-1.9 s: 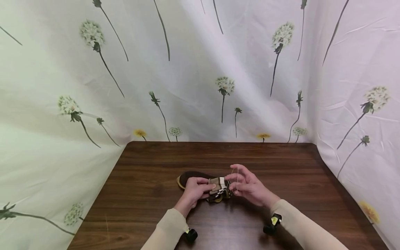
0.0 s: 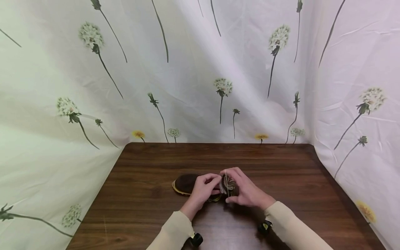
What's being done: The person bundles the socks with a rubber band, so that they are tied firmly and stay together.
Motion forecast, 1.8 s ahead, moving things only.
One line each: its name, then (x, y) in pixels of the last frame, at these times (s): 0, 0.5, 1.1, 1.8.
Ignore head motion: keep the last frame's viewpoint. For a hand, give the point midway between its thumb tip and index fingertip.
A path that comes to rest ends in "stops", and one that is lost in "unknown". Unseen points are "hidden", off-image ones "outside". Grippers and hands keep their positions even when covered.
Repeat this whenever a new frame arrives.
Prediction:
folded beige striped socks: (227, 185) (234, 185) (237, 182) (241, 182)
dark brown socks with yellow trim: (196, 185) (196, 185) (196, 185) (210, 188)
left hand: (214, 178) (220, 177) (219, 180) (199, 183)
right hand: (215, 186) (217, 186) (222, 180) (227, 183)

